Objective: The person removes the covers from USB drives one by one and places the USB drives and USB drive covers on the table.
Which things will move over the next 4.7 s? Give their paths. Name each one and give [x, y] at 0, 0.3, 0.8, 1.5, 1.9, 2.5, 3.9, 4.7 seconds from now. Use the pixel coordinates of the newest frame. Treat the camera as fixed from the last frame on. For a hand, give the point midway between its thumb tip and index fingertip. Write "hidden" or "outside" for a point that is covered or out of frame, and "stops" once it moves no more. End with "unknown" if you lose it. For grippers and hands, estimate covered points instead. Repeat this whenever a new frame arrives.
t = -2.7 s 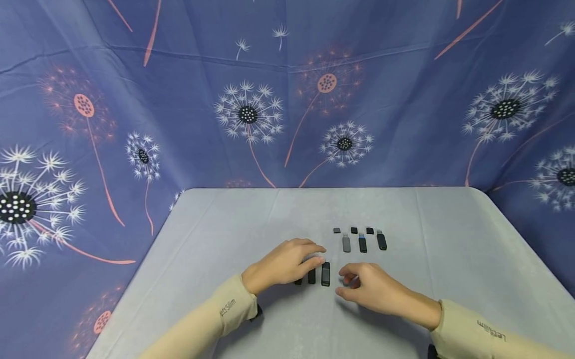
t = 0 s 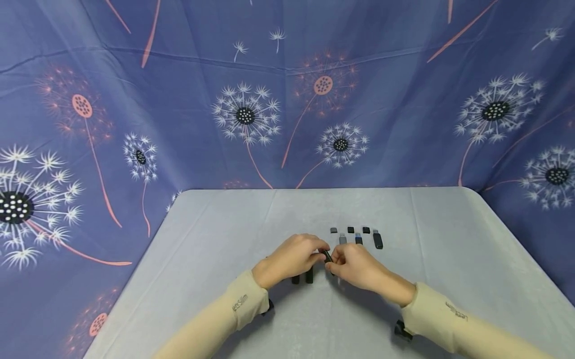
black USB drive: [331, 261] [331, 257] [329, 254] [325, 254] [326, 254] [335, 262] [348, 256] [350, 234]
black USB drive cover: [325, 253] [324, 250] [321, 248] [317, 249] [317, 250] [320, 255] hidden [279, 220]
left hand: [334, 257] [334, 254] [332, 253] [329, 253] [330, 255] [334, 263] [280, 240] [284, 224]
right hand: [337, 271] [334, 266] [330, 263] [326, 264] [327, 264] [328, 276] [350, 274] [355, 242]

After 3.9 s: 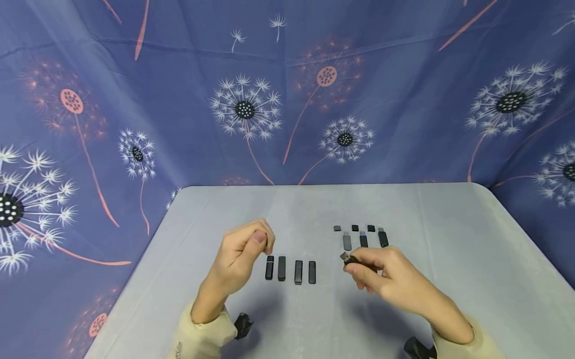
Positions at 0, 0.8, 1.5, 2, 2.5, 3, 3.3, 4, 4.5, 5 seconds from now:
black USB drive: [353, 261] [355, 236] [348, 245] [357, 243] [358, 235] [349, 231] [342, 234] [331, 242] stops
black USB drive cover: hidden [279, 222] [297, 239] [296, 237] [304, 228] [310, 217] [315, 218] [319, 227] stops
left hand: [280, 244] [286, 225] [304, 240] [304, 239] [310, 230] [317, 216] [323, 219] [328, 225] stops
right hand: [355, 279] [361, 244] [356, 247] [364, 242] [365, 232] [356, 227] [348, 230] [337, 238] [335, 241] [336, 243]

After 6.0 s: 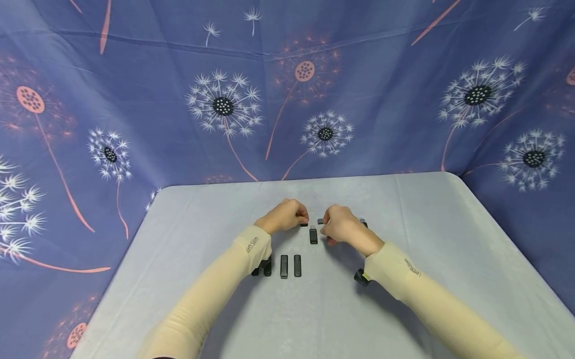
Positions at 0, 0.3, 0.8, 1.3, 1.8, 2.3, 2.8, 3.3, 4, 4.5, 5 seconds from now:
left hand: [314, 223] [313, 223] [302, 221] [298, 233] [297, 244] [295, 245] [295, 246] [301, 253] stops
right hand: [329, 230] [339, 232] [345, 244] [350, 261] [344, 272] [331, 273] [320, 274] [314, 273] [309, 274] [308, 274] [304, 272]

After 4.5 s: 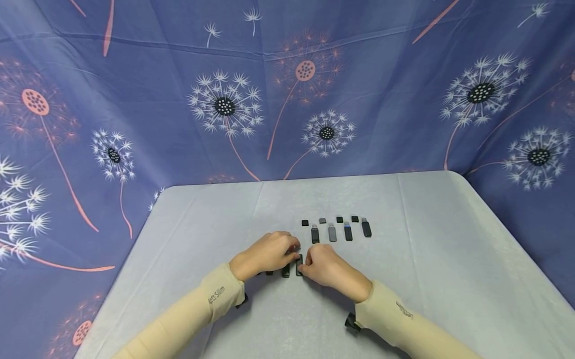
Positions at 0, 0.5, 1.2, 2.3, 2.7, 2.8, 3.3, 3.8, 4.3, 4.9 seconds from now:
black USB drive: [299, 267] [298, 267] [299, 264] [311, 265] [315, 266] [316, 265] [318, 267] [319, 267] [318, 267] [314, 265]
black USB drive cover: [299, 257] [298, 257] [297, 258] [305, 258] [309, 261] [310, 260] [310, 263] [311, 262] [309, 263] [304, 261]
left hand: [304, 255] [302, 254] [292, 245] [294, 245] [306, 247] [312, 250] [318, 262] [313, 256] [312, 253] [314, 260]
right hand: [309, 273] [306, 272] [311, 273] [315, 271] [320, 273] [320, 273] [322, 275] [323, 275] [322, 274] [314, 273]

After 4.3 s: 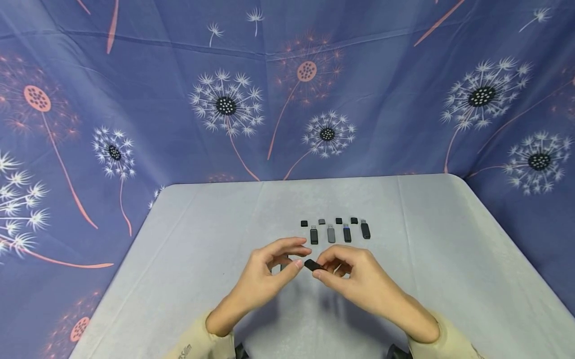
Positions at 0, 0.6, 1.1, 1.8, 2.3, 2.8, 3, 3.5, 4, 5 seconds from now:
black USB drive: [317, 267] [313, 266] [313, 267] [313, 269] [311, 270] [312, 273] [312, 275] [312, 278] [315, 281] [327, 276]
black USB drive cover: [308, 263] [303, 261] [302, 263] [302, 265] [299, 266] [301, 270] [301, 270] [301, 275] [302, 276] [258, 244]
left hand: [310, 253] [313, 260] [314, 266] [313, 269] [311, 271] [313, 275] [312, 276] [314, 281] [316, 283] [265, 244]
right hand: [320, 275] [313, 273] [313, 274] [311, 276] [308, 278] [310, 282] [311, 283] [311, 287] [313, 290] [332, 285]

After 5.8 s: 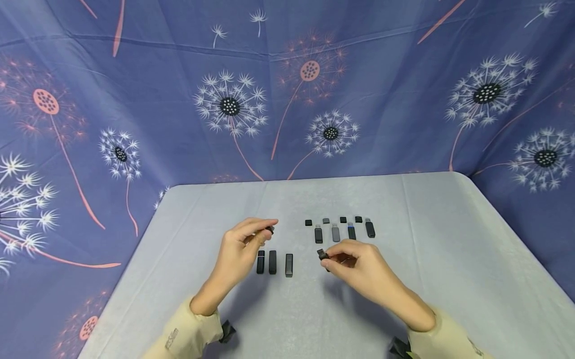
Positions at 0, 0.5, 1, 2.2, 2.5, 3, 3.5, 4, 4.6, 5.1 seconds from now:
black USB drive: [324, 256] [324, 244] [323, 235] [308, 218] [304, 229] [300, 235] stops
black USB drive cover: [270, 229] [279, 232] [283, 226] [288, 219] [289, 222] stops
left hand: [279, 229] [286, 233] [289, 226] [295, 218] [296, 220] stops
right hand: [328, 264] [329, 248] [328, 235] [314, 217] [310, 227] [306, 231] [305, 233] [306, 234] [305, 234] [312, 236]

